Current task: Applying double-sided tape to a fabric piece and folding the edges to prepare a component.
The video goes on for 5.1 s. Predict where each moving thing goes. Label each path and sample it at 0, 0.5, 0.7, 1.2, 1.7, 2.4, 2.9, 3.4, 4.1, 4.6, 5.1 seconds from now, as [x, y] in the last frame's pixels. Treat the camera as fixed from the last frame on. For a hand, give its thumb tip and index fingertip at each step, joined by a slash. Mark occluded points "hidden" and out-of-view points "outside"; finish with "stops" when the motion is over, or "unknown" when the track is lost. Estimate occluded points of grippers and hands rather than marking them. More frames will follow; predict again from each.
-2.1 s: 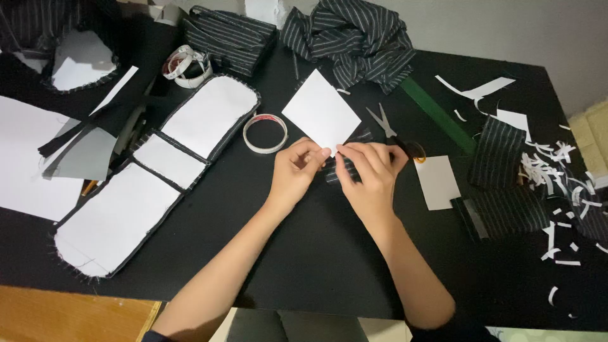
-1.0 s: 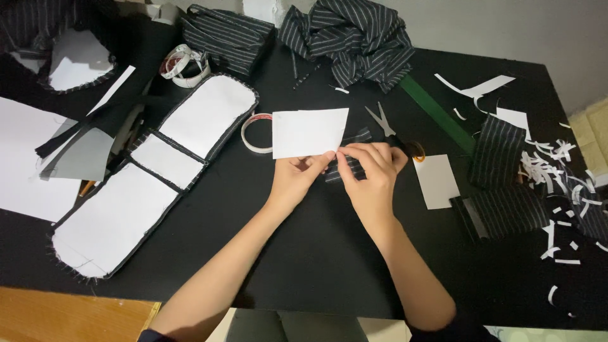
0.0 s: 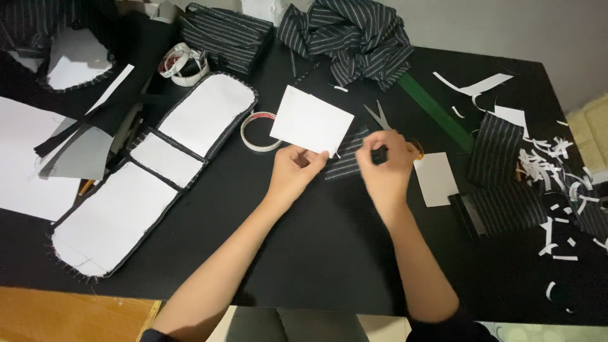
white rectangular card: [312, 122] [315, 123] [321, 125] [321, 117] [327, 121] [308, 131] [314, 141] stops
white tape backing strip: [338, 155] [354, 141] [379, 144] [441, 153] [501, 162] stops
left hand: [326, 156]/[322, 162] [326, 158]/[324, 166] [324, 155]/[325, 162] [324, 151]/[322, 169] [327, 156]/[328, 169] [330, 152]/[329, 161] [328, 158]/[321, 145] [326, 160]/[320, 154] [330, 159]/[312, 173] [332, 153]/[315, 169] [331, 157]/[318, 170]
right hand: [369, 145]/[366, 146] [362, 135]/[360, 139] [485, 132]/[496, 120] [476, 117]/[480, 119] [343, 147]/[342, 159] [340, 149]/[341, 146] [340, 153]/[340, 150] [339, 154]/[339, 154] [339, 155]/[337, 155] [340, 154]/[338, 155] [343, 160]/[343, 163]

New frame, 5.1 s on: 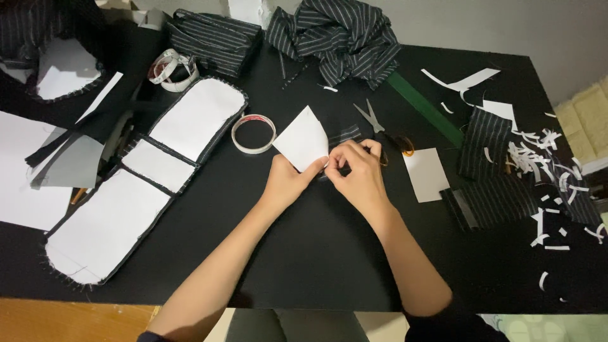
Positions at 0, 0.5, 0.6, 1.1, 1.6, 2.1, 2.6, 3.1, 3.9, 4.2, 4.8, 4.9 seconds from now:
white rectangular card: [303, 140] [295, 131] [295, 131] [295, 136] [295, 132] [299, 128] [327, 125] [329, 120] [315, 116] [315, 117] [315, 126] [325, 121]
left hand: [321, 157]/[308, 170] [319, 149]/[317, 160] [320, 148]/[318, 163] [320, 154]/[314, 173] [325, 146]/[326, 162] [322, 158]/[315, 174] [327, 158]/[323, 164] [325, 158]/[325, 163] [318, 150]/[320, 157] [321, 154]/[320, 160] stops
right hand: [333, 159]/[332, 161] [328, 154]/[325, 153] [326, 154]/[322, 153] [328, 156]/[326, 160] [466, 115]/[462, 126] [505, 130]/[493, 129] [342, 145]/[338, 150] [336, 146]/[332, 151] [326, 155]/[322, 151] [326, 155]/[323, 153] [333, 159]/[331, 159] [339, 154]/[337, 155]

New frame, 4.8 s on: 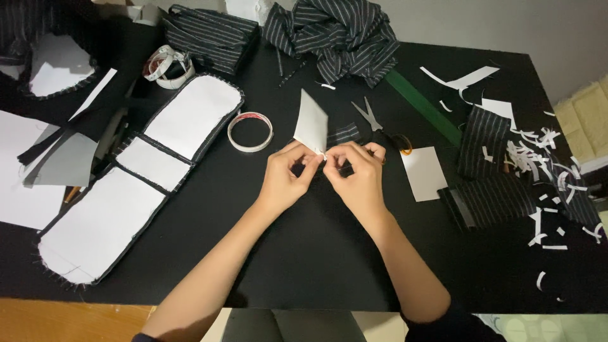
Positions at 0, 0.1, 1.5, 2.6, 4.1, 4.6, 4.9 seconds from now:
white rectangular card: [312, 123] [321, 118] [338, 122] [313, 137] [312, 130] stops
white tape backing strip: hidden hidden hidden [324, 151] [471, 155] stops
left hand: [321, 157]/[319, 162] [320, 156]/[318, 160] [304, 140]/[316, 147] [321, 162]/[314, 155] [313, 155]/[314, 155] [322, 161]/[320, 170] [321, 160]/[320, 166]
right hand: [330, 158]/[328, 158] [336, 152]/[333, 153] [371, 130]/[364, 152] [326, 155]/[325, 154] [342, 148]/[344, 141] [340, 147]/[341, 152] [341, 148]/[342, 144]

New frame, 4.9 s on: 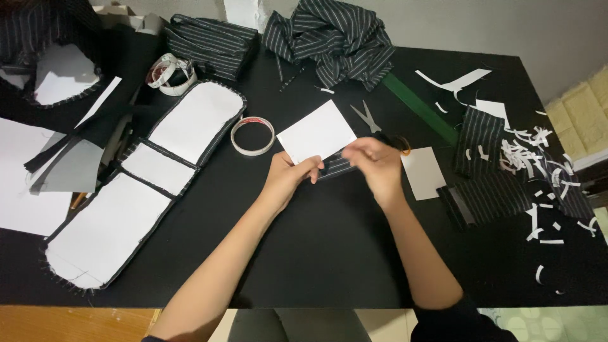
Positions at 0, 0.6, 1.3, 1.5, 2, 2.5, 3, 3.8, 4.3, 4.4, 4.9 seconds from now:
white rectangular card: [316, 133] [319, 132] [307, 136] [307, 136] [315, 145] [315, 150] [309, 139] [322, 139] [324, 156] [324, 158] [337, 173]
small pinstriped fabric piece: [337, 161] [337, 161] [337, 161] [337, 161] [337, 161] [337, 161] [337, 161] [337, 161] [337, 161] [334, 135] [349, 200]
left hand: [323, 162]/[323, 168] [323, 160]/[323, 166] [323, 150]/[321, 161] [324, 151]/[321, 163] [329, 155]/[323, 154] [331, 163]/[324, 160] [329, 156]/[322, 170] [330, 154]/[332, 167] [327, 159]/[324, 139] [327, 160]/[330, 148] [328, 165]/[331, 155]
right hand: [343, 150]/[343, 146] [354, 140]/[352, 143] [343, 145]/[349, 138] [333, 151]/[335, 150] [336, 152]/[337, 152] [340, 161]/[338, 159] [343, 154]/[342, 150] [345, 150]/[343, 151] [343, 154]/[345, 155] [344, 155]/[345, 158] [342, 148]/[339, 148]

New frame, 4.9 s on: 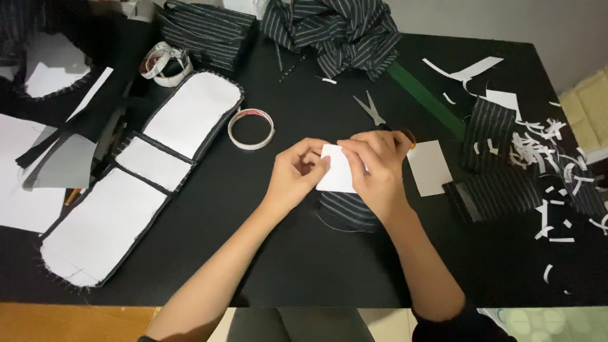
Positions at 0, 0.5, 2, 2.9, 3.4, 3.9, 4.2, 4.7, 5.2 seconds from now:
white rectangular card: [338, 170] [352, 158] [345, 149] [342, 164] [342, 160] [341, 161] [341, 157] [339, 146] [337, 161]
small pinstriped fabric piece: [350, 206] hidden [373, 201] stops
left hand: [328, 161]/[332, 150] [327, 157]/[335, 154] [316, 143]/[315, 139] [319, 146]/[324, 143] [321, 151]/[322, 142] [329, 155]/[332, 144] [330, 154]/[334, 147] [331, 157]/[339, 155] [322, 149]/[325, 145]
right hand: [344, 144]/[340, 144] [331, 150]/[332, 151] [461, 113]/[452, 109] [355, 140]/[353, 138] [359, 136]/[362, 131] [337, 147]/[342, 144] [337, 149]/[337, 146] [342, 151]/[338, 152] [380, 138]/[376, 139]

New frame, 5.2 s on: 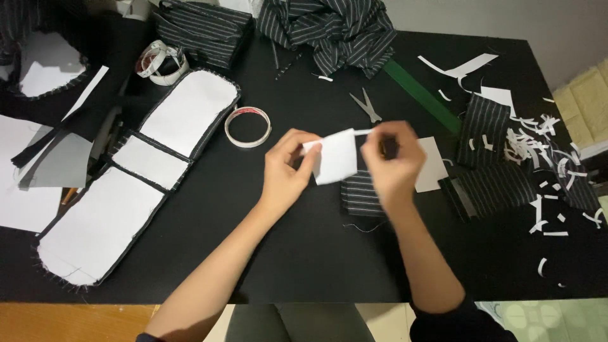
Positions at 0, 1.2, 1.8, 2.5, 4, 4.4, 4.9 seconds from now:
white rectangular card: [333, 157] [320, 173] [315, 187] [325, 175] [356, 140] [359, 140] [353, 140]
left hand: [319, 146]/[322, 142] [325, 153]/[326, 148] [328, 164]/[331, 157] [323, 154]/[325, 151] [324, 154]/[328, 148] [319, 147]/[323, 142] [320, 145]/[324, 140]
right hand: [376, 135]/[372, 135] [333, 151]/[334, 146] [333, 156]/[331, 160] [423, 120]/[416, 128] [373, 129]/[376, 147] [376, 129]/[379, 149] [369, 128]/[396, 102]

